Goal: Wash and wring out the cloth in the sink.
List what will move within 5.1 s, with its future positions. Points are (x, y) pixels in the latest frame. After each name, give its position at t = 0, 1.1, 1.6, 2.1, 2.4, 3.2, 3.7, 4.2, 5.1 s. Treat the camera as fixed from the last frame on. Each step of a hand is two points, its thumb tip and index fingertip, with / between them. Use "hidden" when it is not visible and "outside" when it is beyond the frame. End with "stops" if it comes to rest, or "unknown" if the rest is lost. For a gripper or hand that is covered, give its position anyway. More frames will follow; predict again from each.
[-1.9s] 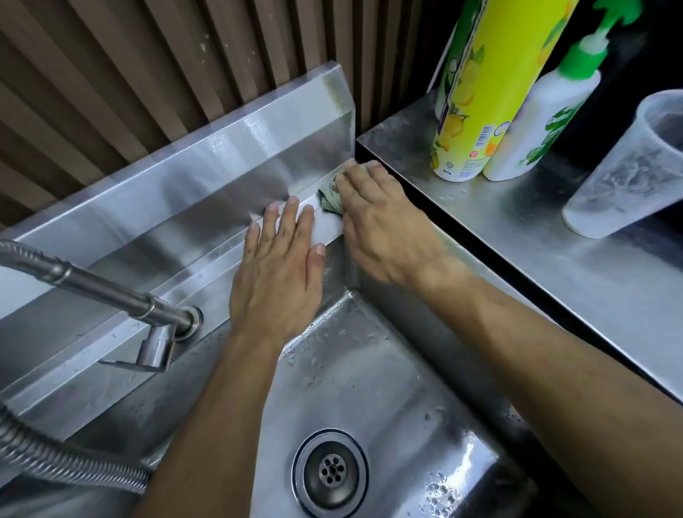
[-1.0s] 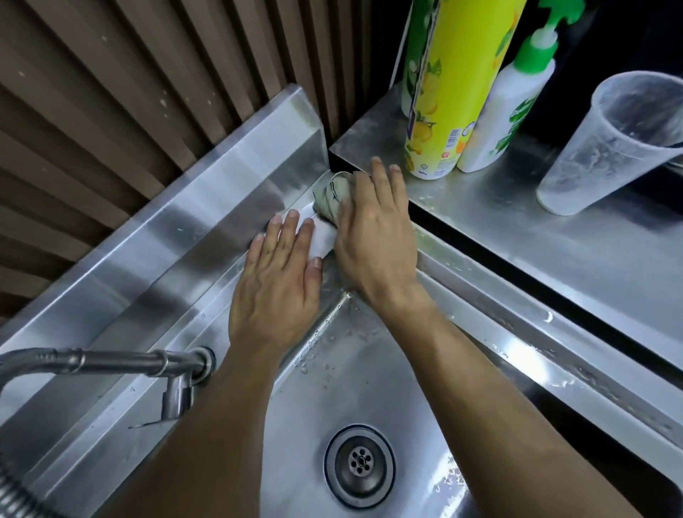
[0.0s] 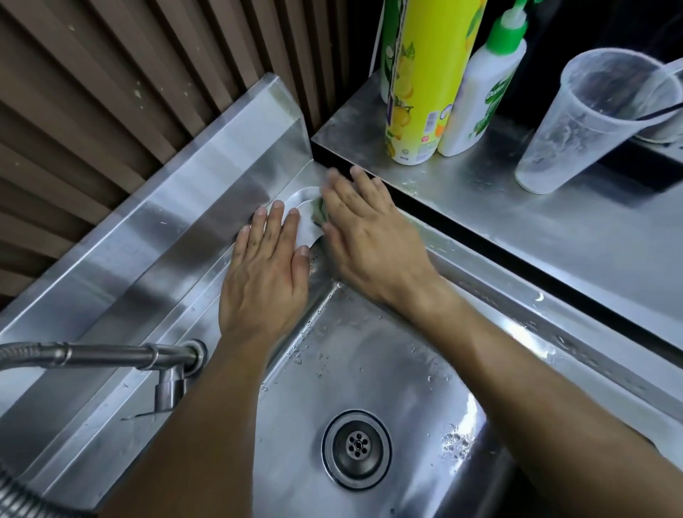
green cloth with red spot: (321, 210) (346, 219) (388, 242) (417, 248) (404, 249) (445, 267) (446, 259) (492, 302) (553, 349)
left hand: (299, 247)/(290, 210) (300, 247)/(291, 209) (331, 210)/(328, 170) (333, 209)/(328, 169) (335, 210)/(329, 170) (419, 256)/(429, 216) (421, 256)/(430, 214) (472, 289)/(484, 247) (517, 331)/(526, 281)
right hand: (330, 220)/(332, 182) (360, 245)/(369, 207) (396, 276)/(413, 228) (420, 280)/(440, 234) (414, 279)/(427, 235) (466, 298)/(472, 253) (470, 284)/(472, 242) (515, 333)/(513, 280) (589, 375)/(564, 315)

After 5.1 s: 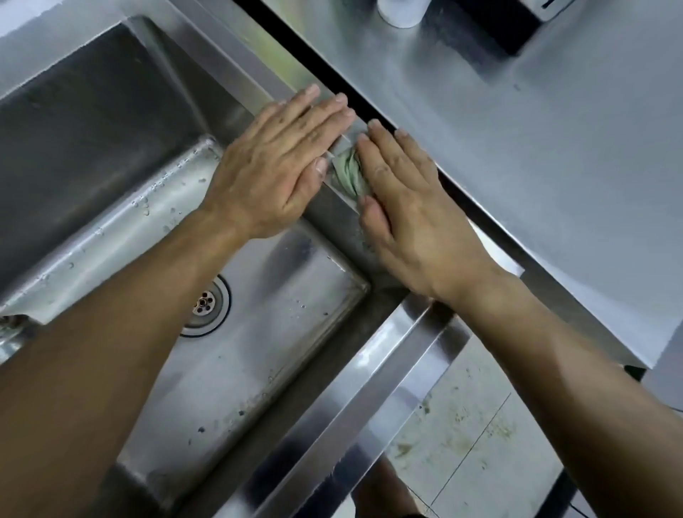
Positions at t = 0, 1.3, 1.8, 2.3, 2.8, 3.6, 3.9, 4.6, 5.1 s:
green cloth with red spot: (349, 174) (430, 277) (400, 245) (365, 358) (366, 194) outside (42, 360) (89, 376) (112, 368)
left hand: (319, 152)/(342, 102) (369, 183)/(388, 130) (369, 181)/(387, 128) (366, 181)/(384, 131) (321, 211)/(331, 156) outside outside outside/(29, 374) (88, 359)/(93, 358)
right hand: (370, 198)/(370, 145) (452, 318)/(447, 250) (417, 285)/(408, 221) (407, 400)/(372, 342) (394, 209)/(360, 157) (16, 362)/outside (48, 351)/(29, 343) (115, 364)/(73, 365) (109, 364)/(113, 351)

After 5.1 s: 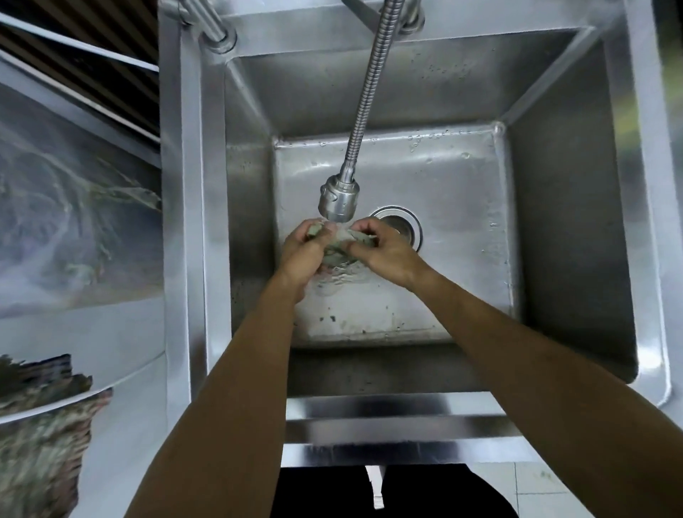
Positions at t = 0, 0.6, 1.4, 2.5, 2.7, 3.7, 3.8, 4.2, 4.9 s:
green cloth with red spot: (341, 245) (348, 280) (353, 269) (451, 176) (447, 169) (442, 234) (440, 242) (445, 243) (415, 255)
metal faucet lever handle: (361, 12) (361, 12) (361, 12) (360, 2) outside (388, 17) stops
left hand: (334, 227)/(335, 228) (343, 238)/(358, 252) (335, 240)/(349, 253) (404, 0)/(385, 14) (405, 10)/(371, 14) (448, 244)/(449, 253) (430, 270)/(438, 257) (408, 242)/(440, 224) (433, 284)/(417, 280)
right hand: (347, 242)/(349, 234) (356, 231)/(360, 252) (353, 228)/(355, 255) (450, 185)/(454, 169) (450, 177)/(454, 162) (463, 238)/(438, 214) (476, 261)/(438, 221) (451, 259)/(411, 271) (422, 251)/(408, 230)

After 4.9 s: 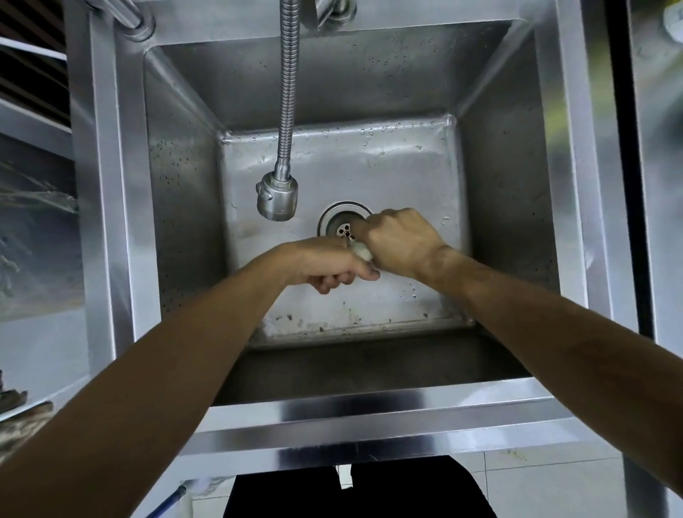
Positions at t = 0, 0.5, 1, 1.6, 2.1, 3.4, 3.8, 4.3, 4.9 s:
green cloth with red spot: (361, 252) (363, 251) (364, 245) (362, 253) (358, 267) (350, 258) (350, 259) (357, 252) (345, 251)
left hand: (378, 281)/(361, 277) (359, 282)/(352, 270) (311, 240)/(331, 235) (362, 277)/(353, 272) (356, 300)/(345, 296) (349, 284)/(338, 279) (358, 285)/(347, 284) (349, 266)/(348, 249) (331, 255)/(327, 248)
right hand: (369, 248)/(355, 227) (367, 261)/(363, 231) (346, 272)/(373, 270) (370, 249)/(366, 245) (362, 294)/(356, 249) unknown

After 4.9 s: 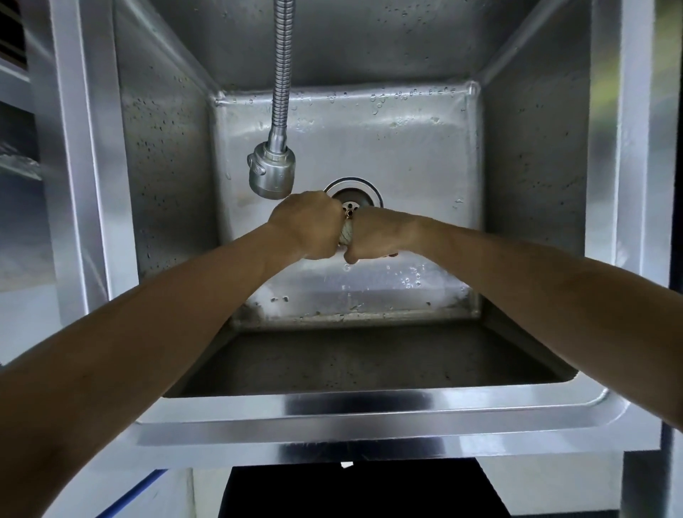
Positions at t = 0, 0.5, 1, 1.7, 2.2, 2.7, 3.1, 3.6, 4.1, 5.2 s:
green cloth with red spot: (347, 233) (349, 235) (344, 236) (352, 234) (351, 239) (352, 240) (365, 235) (358, 237) (350, 250) (353, 235)
left hand: (331, 236)/(328, 228) (340, 254)/(333, 256) (350, 262)/(346, 256) (341, 237)/(358, 210) (341, 258)/(334, 259) (351, 269)/(338, 258) (355, 262)/(342, 254) (339, 239)/(342, 233) (338, 274)/(330, 273) (349, 255)/(349, 221)
right hand: (347, 265)/(363, 255) (366, 235)/(359, 235) (358, 252)/(348, 218) (341, 281)/(361, 262) (369, 242)/(365, 243) (369, 223)/(360, 222) (366, 261)/(367, 235) (360, 258)/(368, 253) (356, 256)/(356, 257) (358, 243)/(366, 229)

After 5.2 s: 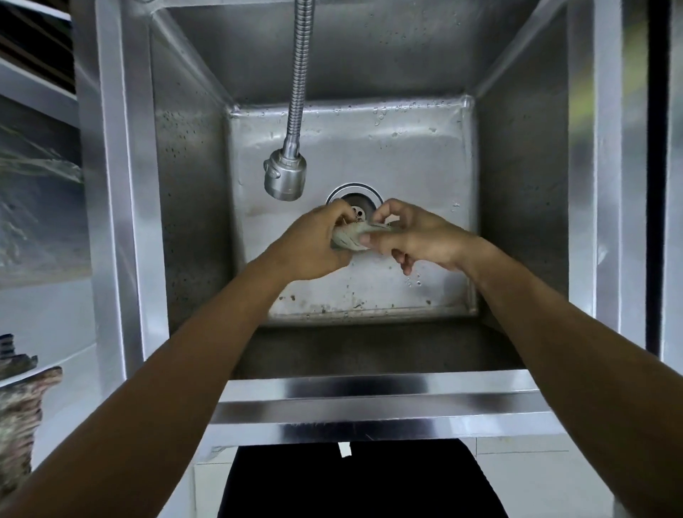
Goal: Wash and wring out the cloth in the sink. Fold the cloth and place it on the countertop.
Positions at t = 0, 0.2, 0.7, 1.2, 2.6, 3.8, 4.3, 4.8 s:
green cloth with red spot: (357, 235) (369, 222) (365, 230) (369, 222) (365, 244) (509, 263) outside hidden
left hand: (354, 254)/(353, 223) (355, 231)/(354, 219) (362, 211)/(354, 227) (360, 218)/(344, 223) (330, 216)/(335, 227) (430, 216)/(433, 200) (649, 41)/(596, 105) unknown
right hand: (361, 242)/(369, 230) (383, 201)/(377, 230) (367, 205)/(358, 214) (390, 211)/(392, 218) (412, 215)/(409, 217) (530, 211)/(570, 151) outside unknown

